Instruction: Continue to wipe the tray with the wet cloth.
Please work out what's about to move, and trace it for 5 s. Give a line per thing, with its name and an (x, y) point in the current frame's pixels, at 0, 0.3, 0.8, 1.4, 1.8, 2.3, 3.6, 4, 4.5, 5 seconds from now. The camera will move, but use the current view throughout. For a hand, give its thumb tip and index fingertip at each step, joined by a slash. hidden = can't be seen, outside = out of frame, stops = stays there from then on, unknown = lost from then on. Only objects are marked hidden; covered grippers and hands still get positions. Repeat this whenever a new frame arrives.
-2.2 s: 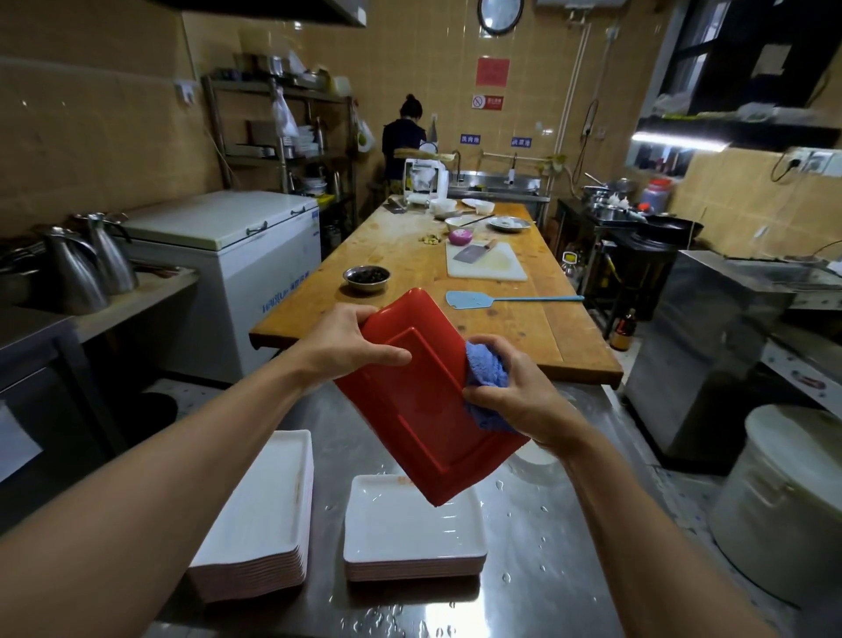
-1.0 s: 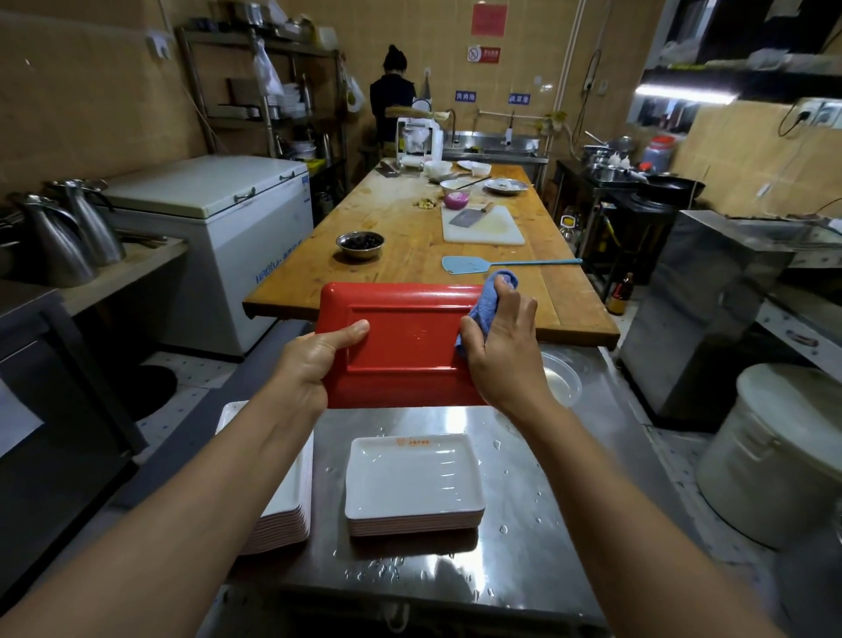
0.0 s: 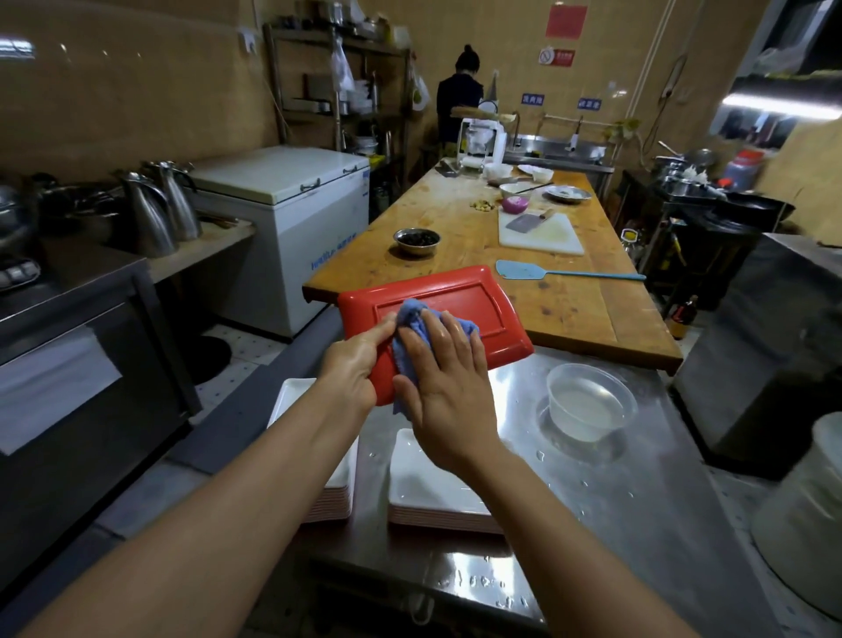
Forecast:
blue cloth: (418, 337) (433, 323) (429, 361) (429, 410) (430, 427) (449, 441) (451, 446) (494, 460) (443, 488) (420, 447)
red and white rectangular tray: (434, 329) (389, 349) (338, 370) (306, 414) (303, 448) (308, 428) stops
left hand: (405, 315)/(400, 331) (371, 336)/(354, 340) (295, 359)/(280, 365) (283, 454)/(288, 451) (273, 503)/(284, 500) (326, 496)/(301, 470) (386, 472)/(389, 455) (386, 476)/(389, 455) (387, 472)/(394, 459) (384, 473)/(396, 456)
right hand: (398, 368)/(405, 326) (424, 336)/(428, 303) (426, 349)/(419, 347) (425, 406)/(432, 388) (425, 424)/(432, 406) (445, 440)/(460, 424) (455, 457)/(454, 455) (498, 466)/(491, 461) (449, 508)/(434, 502) (428, 458)/(419, 439)

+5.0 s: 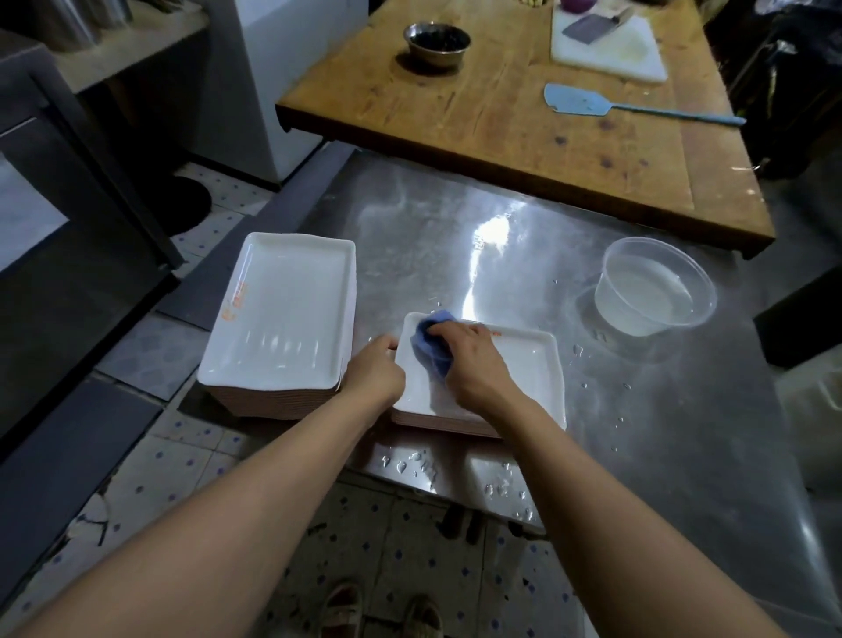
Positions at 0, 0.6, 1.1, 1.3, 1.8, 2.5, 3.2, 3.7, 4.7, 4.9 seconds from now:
blue cloth: (433, 338) (422, 395) (531, 405) (528, 402) (547, 349) (664, 353) (616, 132) (694, 137) (743, 266) (774, 260)
red and white rectangular tray: (479, 371) (479, 371) (479, 371) (479, 371) (469, 368) (492, 321) (519, 296) (523, 262) (584, 169) (586, 173)
left hand: (386, 366)/(401, 345) (399, 366)/(405, 343) (394, 374)/(399, 341) (456, 381)/(456, 353) (485, 409)/(484, 404) (513, 314)/(502, 313) (475, 229)/(506, 252) (455, 194)/(492, 210) (560, 110)/(452, 45) outside
right hand: (443, 353)/(432, 328) (440, 414)/(413, 394) (550, 429)/(527, 413) (544, 422)/(524, 406) (556, 358)/(548, 346) (672, 358)/(656, 344) (621, 155)/(610, 117) (701, 125)/(714, 114) (694, 261)/(812, 206) (729, 268)/(830, 195)

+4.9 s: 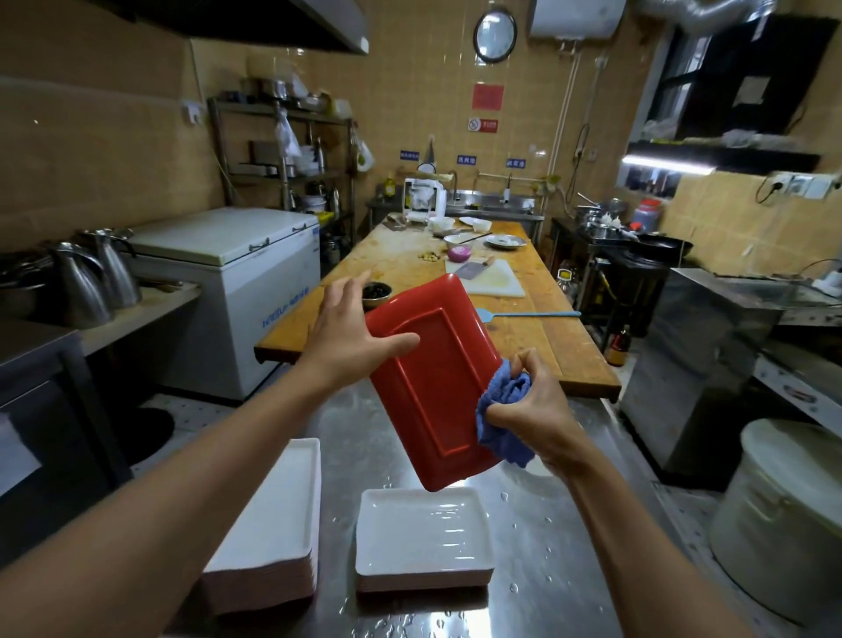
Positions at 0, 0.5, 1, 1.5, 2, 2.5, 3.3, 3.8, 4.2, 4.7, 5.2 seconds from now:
blue cloth: (503, 412) (481, 399) (478, 389) (480, 408) (385, 423) (411, 405) (368, 447) (379, 467) (391, 479) (423, 488) (451, 517)
red and white rectangular tray: (438, 381) (424, 403) (404, 401) (406, 396) (404, 402) (338, 427) (268, 465) (259, 515) (263, 509) (265, 497) (265, 497)
left hand: (419, 336)/(373, 271) (419, 357)/(408, 342) (374, 368)/(368, 364) (379, 380)/(369, 389) (372, 381)/(372, 398) (305, 407)/(302, 420) (268, 489)/(258, 476) (230, 578)/(238, 574) (250, 616)/(239, 580) (332, 521)/(314, 507) (360, 547)/(353, 515)
right hand: (489, 418)/(509, 384) (464, 399)/(478, 370) (469, 379)/(475, 358) (469, 428)/(478, 397) (369, 462)/(373, 413) (402, 413)/(404, 389) (366, 443)/(359, 436) (378, 465)/(371, 455) (392, 477)/(388, 461) (420, 489)/(422, 472) (449, 538)/(457, 516)

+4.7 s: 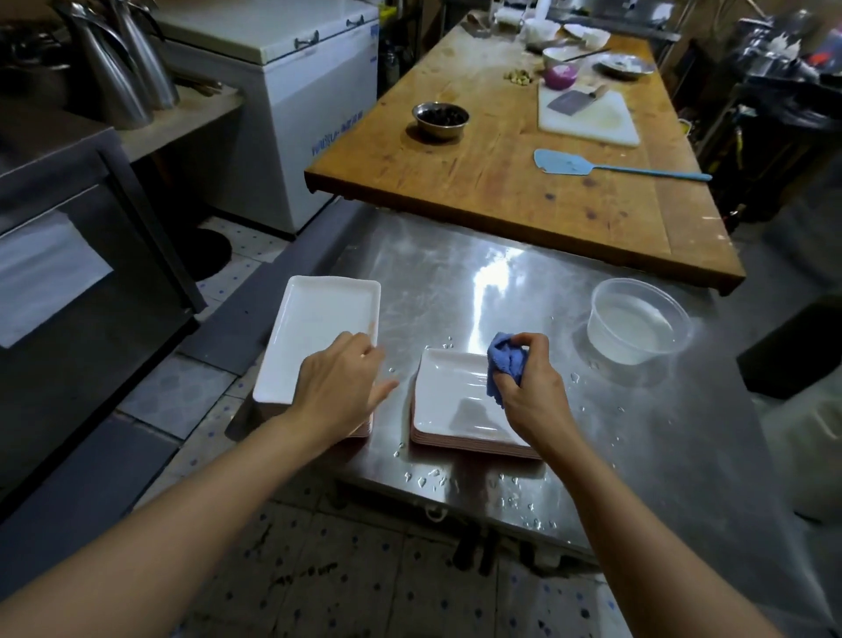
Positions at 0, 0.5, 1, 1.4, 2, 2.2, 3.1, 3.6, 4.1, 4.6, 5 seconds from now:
blue cloth: (505, 363) (521, 393) (506, 373) (433, 368) (435, 423) (467, 428) (531, 433) (585, 437) (605, 426) (637, 362) (567, 226)
red and white rectangular tray: (474, 397) (474, 397) (474, 397) (474, 397) (474, 397) (474, 397) (474, 397) (488, 402) (496, 395) (516, 343) (496, 315)
left hand: (395, 380)/(375, 361) (419, 404)/(412, 371) (409, 411)/(424, 372) (410, 412)/(422, 385) (412, 396)/(426, 376) (423, 402)/(426, 377) (417, 407)/(426, 378) (493, 446)/(486, 418) (486, 426)/(485, 425) (496, 326)/(490, 331) (464, 274)/(474, 292)
right hand: (500, 363)/(508, 346) (516, 412)/(527, 392) (513, 378)/(509, 368) (442, 376)/(430, 370) (433, 438)/(426, 419) (468, 440)/(457, 424) (556, 443)/(535, 442) (598, 450)/(589, 438) (626, 434)/(613, 426) (661, 371)/(643, 349) (581, 249)/(578, 192)

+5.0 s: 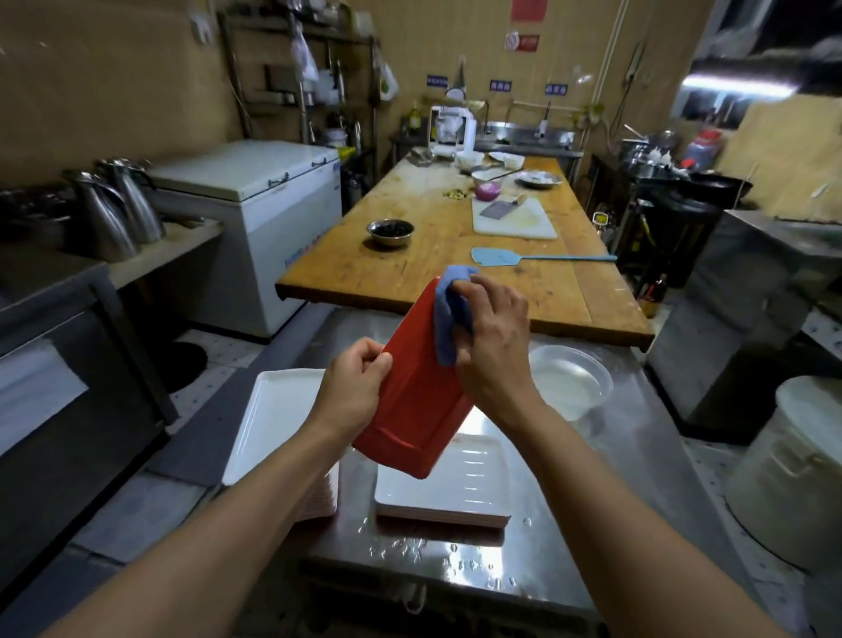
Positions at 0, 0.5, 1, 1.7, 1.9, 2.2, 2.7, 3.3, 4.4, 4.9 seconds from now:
blue cloth: (453, 310) (482, 293) (484, 357) (508, 345) (519, 347) (531, 345) (498, 291) (518, 308) (445, 308) (420, 338)
red and white rectangular tray: (421, 381) (420, 346) (439, 293) (437, 293) (442, 302) (444, 311) (448, 316) (439, 308) (387, 322) (319, 345)
left hand: (387, 352)/(395, 364) (367, 323)/(382, 331) (373, 288)/(391, 291) (429, 269)/(358, 227) (439, 252)/(394, 180) (444, 267)/(423, 240) (439, 271)/(415, 250) (409, 276)/(393, 283) (356, 287)/(350, 300) (257, 316)/(251, 316)
right hand: (463, 325)/(456, 288) (488, 300)/(487, 289) (473, 358)/(494, 336) (490, 346)/(522, 299) (496, 353)/(524, 300) (505, 354)/(531, 299) (492, 301)/(499, 254) (511, 337)/(520, 274) (436, 314)/(454, 279) (418, 339)/(414, 333)

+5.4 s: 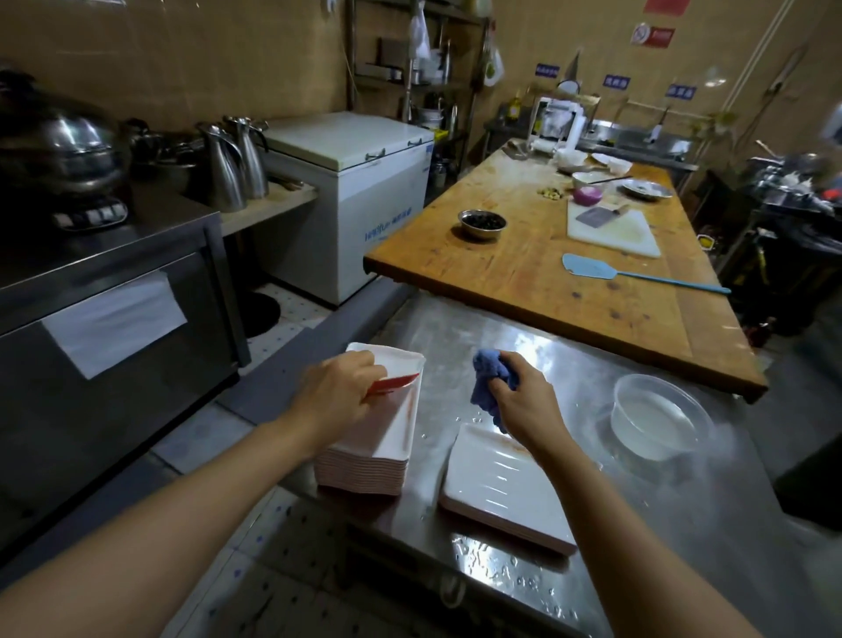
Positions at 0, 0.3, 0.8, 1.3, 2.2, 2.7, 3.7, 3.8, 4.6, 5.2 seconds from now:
blue cloth: (491, 383) (497, 396) (497, 418) (503, 426) (546, 479) (504, 454) (470, 483) (479, 487) (529, 468) (564, 524)
red and white rectangular tray: (375, 380) (372, 395) (368, 408) (371, 395) stops
left hand: (376, 396)/(372, 388) (364, 421)/(366, 437) (331, 490)/(351, 474) (410, 452)/(373, 429) (443, 467)/(448, 449) (444, 470)/(456, 445) (452, 465)/(458, 445) (455, 468)/(459, 445) (446, 469)/(458, 448) (448, 473)/(451, 444)
right hand: (496, 377)/(484, 357) (503, 392)/(491, 373) (504, 412)/(489, 397) (512, 423)/(494, 411) (556, 487)/(560, 479) (505, 464)/(511, 454) (473, 502)/(459, 485) (485, 507)/(470, 489) (536, 484)/(529, 460) (583, 542)/(576, 525)

